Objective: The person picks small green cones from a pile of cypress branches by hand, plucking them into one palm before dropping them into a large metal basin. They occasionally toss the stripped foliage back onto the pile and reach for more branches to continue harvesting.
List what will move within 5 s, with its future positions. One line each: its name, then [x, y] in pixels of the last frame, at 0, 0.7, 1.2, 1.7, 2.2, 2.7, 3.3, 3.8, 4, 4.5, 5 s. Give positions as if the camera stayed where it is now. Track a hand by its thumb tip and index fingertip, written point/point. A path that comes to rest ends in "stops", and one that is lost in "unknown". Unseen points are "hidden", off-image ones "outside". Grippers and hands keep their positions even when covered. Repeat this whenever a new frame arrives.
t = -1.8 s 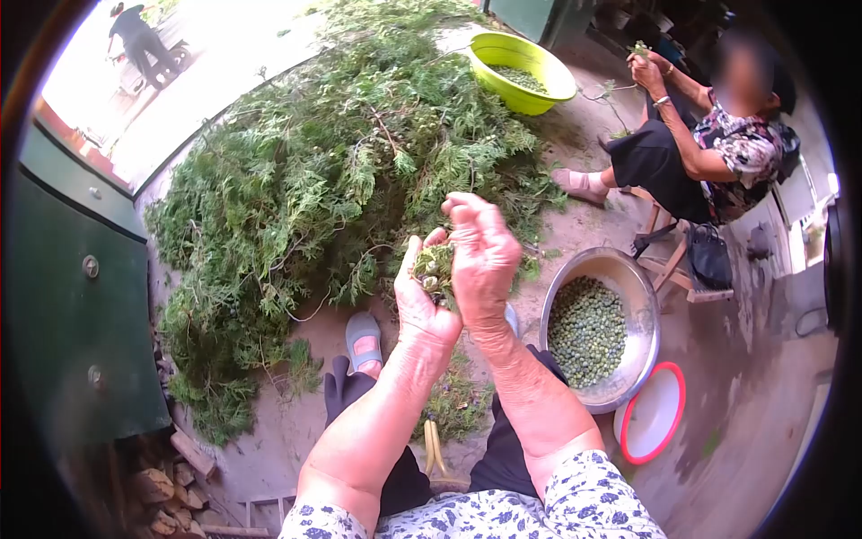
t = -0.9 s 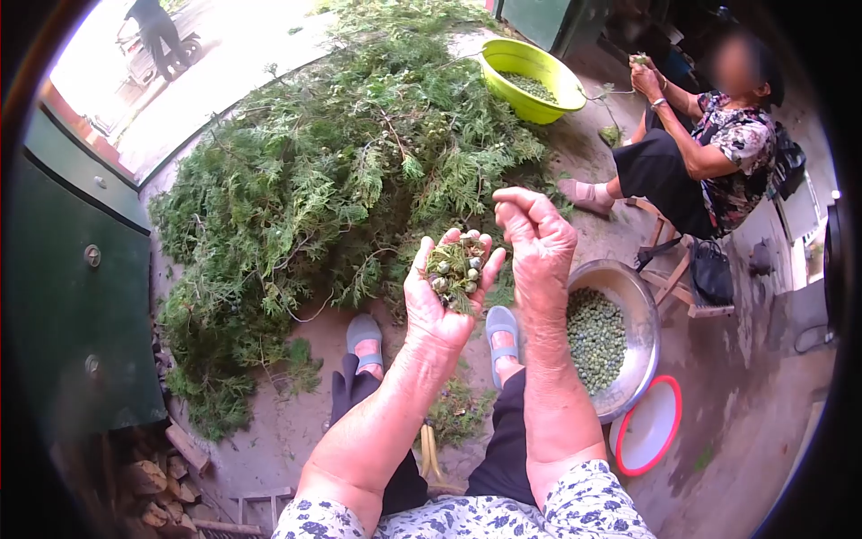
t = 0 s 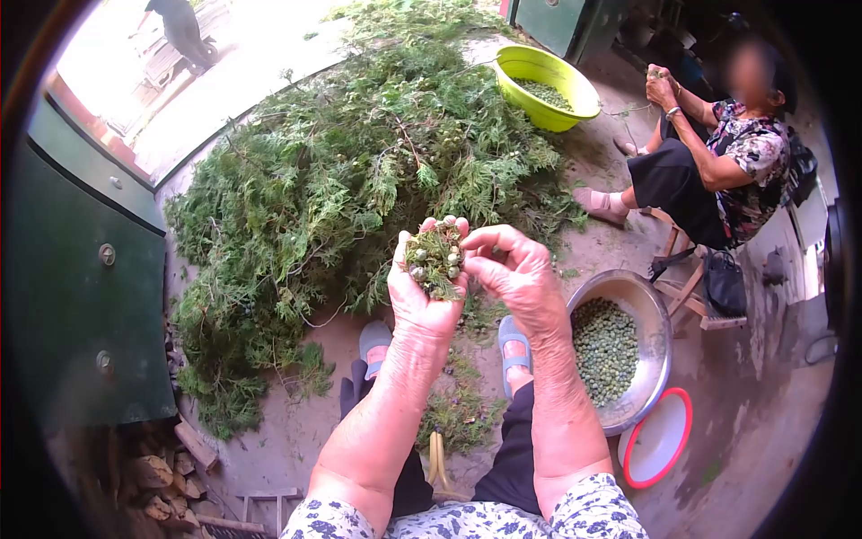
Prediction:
clump of cypress sprigs with green cones: [435, 259] [434, 257] [450, 268] [467, 276] [450, 265] [463, 281] [460, 266] [464, 276] [469, 284] [468, 272] [468, 280]
handful of small green cones: hidden [510, 241] [514, 238] [518, 234] [522, 231] hidden hidden hidden hidden [529, 246] hidden
left hand: [403, 234]/[428, 223] [405, 232]/[428, 219] [422, 236]/[452, 225] [442, 237]/[465, 240] [421, 231]/[454, 224] [445, 238]/[467, 235] [431, 234]/[463, 223] [440, 237]/[470, 229] [444, 246]/[470, 243] [440, 240]/[472, 232] [444, 239]/[474, 236]
right hand: [470, 265]/[468, 248] [539, 210]/[516, 216] [491, 243]/[488, 235] [486, 252]/[473, 235] [538, 211]/[524, 207] [474, 256]/[472, 242] [520, 223]/[517, 226] [490, 251]/[485, 240] [492, 256]/[487, 240] [543, 217]/[523, 214] [472, 277]/[471, 259]

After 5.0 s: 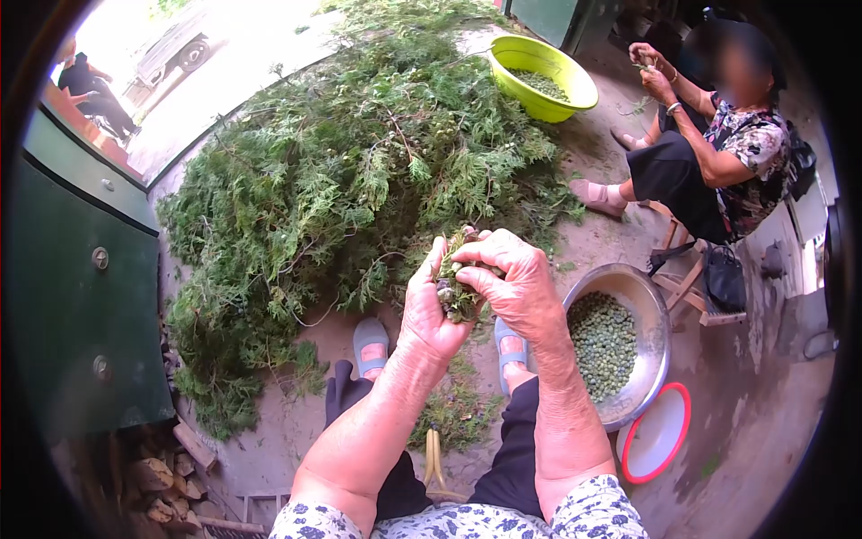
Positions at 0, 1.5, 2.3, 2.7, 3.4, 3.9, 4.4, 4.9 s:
left hand: [434, 237]/[465, 233] [433, 236]/[467, 231] [436, 242]/[460, 243] [438, 239]/[472, 239] [434, 237]/[463, 239] [419, 238]/[447, 229] [428, 239]/[460, 231] [433, 236]/[464, 231]
right hand: [463, 277]/[462, 259] [469, 266]/[466, 251] [482, 250]/[481, 236] [507, 229]/[499, 226] [486, 246]/[479, 236] [679, 225]/[673, 249] [714, 460]/[699, 491] [739, 384]/[733, 407]

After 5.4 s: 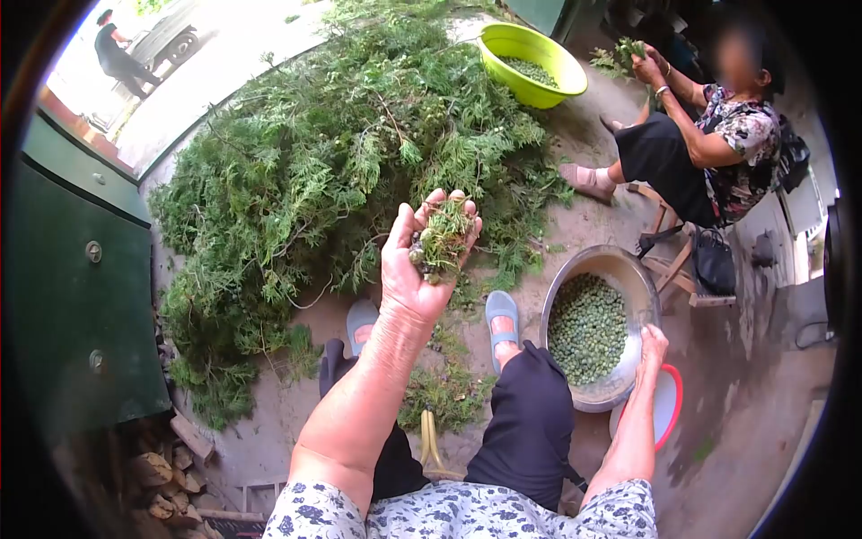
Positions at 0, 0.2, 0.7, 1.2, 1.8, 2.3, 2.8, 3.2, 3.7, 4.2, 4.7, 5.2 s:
clump of cypress sprigs with green cones: [442, 239] [444, 240] [409, 235] [417, 237] [410, 233] [412, 236] [419, 236] [409, 230] [426, 239] [423, 240] [427, 241] [431, 239]
left hand: [403, 204]/[438, 194] [407, 207]/[439, 197] [375, 211]/[402, 199] [381, 215]/[406, 199] [370, 213]/[398, 195] [375, 213]/[406, 196] [383, 214]/[412, 196] [368, 206]/[398, 192] [389, 210]/[428, 194] [398, 209]/[433, 194] stops
right hand: [643, 329]/[646, 324] [552, 269]/[551, 244] [416, 267]/[418, 247] [446, 225]/[441, 220] [485, 211]/[477, 205] [433, 227]/[431, 209] [447, 219]/[448, 207] [468, 201]/[467, 184] [452, 217]/[449, 206] [440, 230]/[440, 218] [447, 222]/[442, 213] [453, 208]/[449, 209]

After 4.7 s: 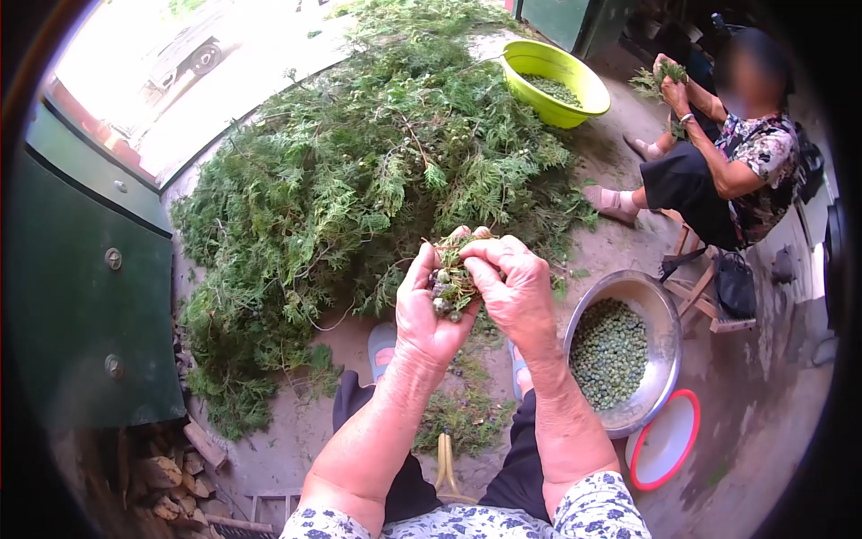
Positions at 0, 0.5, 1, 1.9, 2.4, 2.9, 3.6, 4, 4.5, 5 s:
clump of cypress sprigs with green cones: [453, 278] [456, 276] [451, 274] [455, 276] [450, 270] [444, 266] [448, 270] [434, 259] [437, 265] [429, 260]
left hand: [425, 243]/[462, 228] [422, 246]/[456, 232] [418, 246]/[451, 229] [425, 247]/[462, 233] [416, 241]/[453, 226] [418, 242]/[453, 221] [424, 242]/[466, 223] [400, 239]/[440, 214] [412, 242]/[446, 222] [395, 240]/[427, 219]
right hand: [473, 261]/[469, 250] [480, 247]/[476, 248] [474, 265]/[472, 249] [469, 254]/[466, 245] [474, 250]/[472, 236] [461, 272]/[453, 261] [461, 267]/[457, 246] [475, 259]/[467, 255] [455, 277]/[449, 265] [475, 258]/[467, 244]

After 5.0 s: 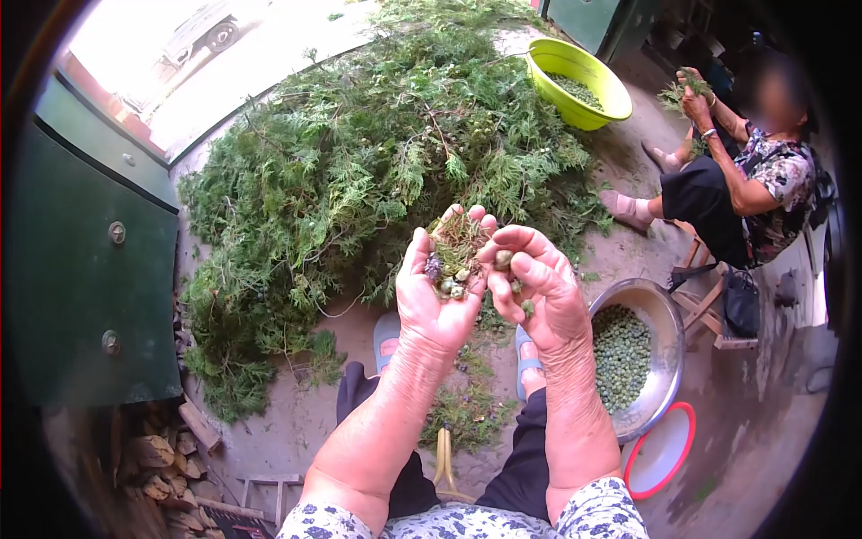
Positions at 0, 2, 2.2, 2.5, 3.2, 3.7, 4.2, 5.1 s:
clump of cypress sprigs with green cones: [455, 253] [454, 258] [433, 326] [410, 397] [435, 506] [450, 511] [442, 510] [444, 503]
handful of small green cones: [512, 279] [497, 300] hidden hidden hidden hidden hidden hidden
left hand: [421, 230]/[457, 211] [419, 233]/[451, 214] [401, 282]/[438, 257] [384, 376]/[411, 359] [406, 487]/[440, 489] [399, 496]/[453, 487] [406, 491]/[455, 488] [398, 484]/[457, 475]
right hand: [510, 256]/[502, 242] [458, 290]/[453, 288] unknown

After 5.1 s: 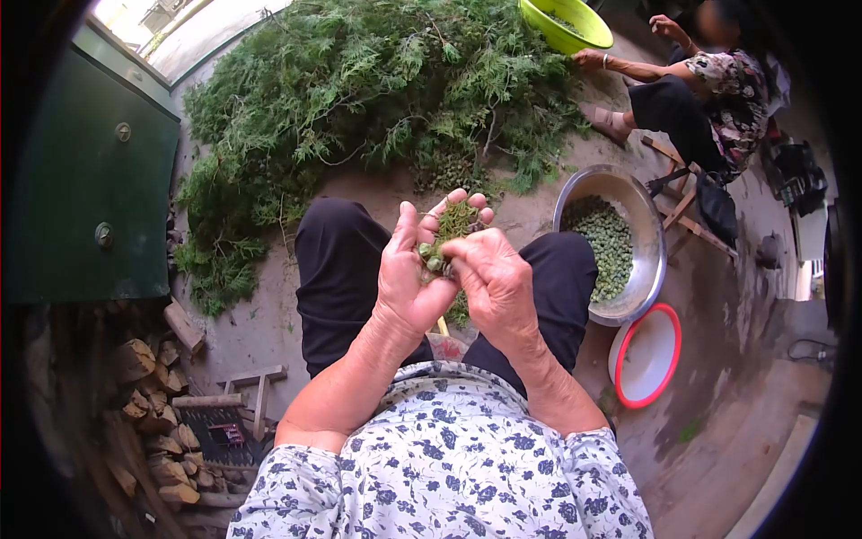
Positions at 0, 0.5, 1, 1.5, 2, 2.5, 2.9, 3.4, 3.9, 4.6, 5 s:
left hand: [405, 201]/[463, 193] [413, 204]/[473, 197] [408, 209]/[468, 201] [408, 208]/[462, 198] [412, 210]/[447, 203] [466, 300]/[474, 276] [421, 237]/[450, 235] [428, 275]/[434, 270] [482, 310]/[482, 290] [468, 242]/[467, 226] [381, 78]/[382, 80]
right hand: [459, 259]/[453, 242] [457, 262]/[445, 245] [439, 278]/[437, 246] [438, 275]/[434, 248] [628, 225]/[635, 209] [638, 226]/[646, 212] [438, 263]/[444, 232] [438, 290]/[435, 283] [429, 305]/[429, 297] [422, 321]/[419, 309] [419, 279]/[423, 273]

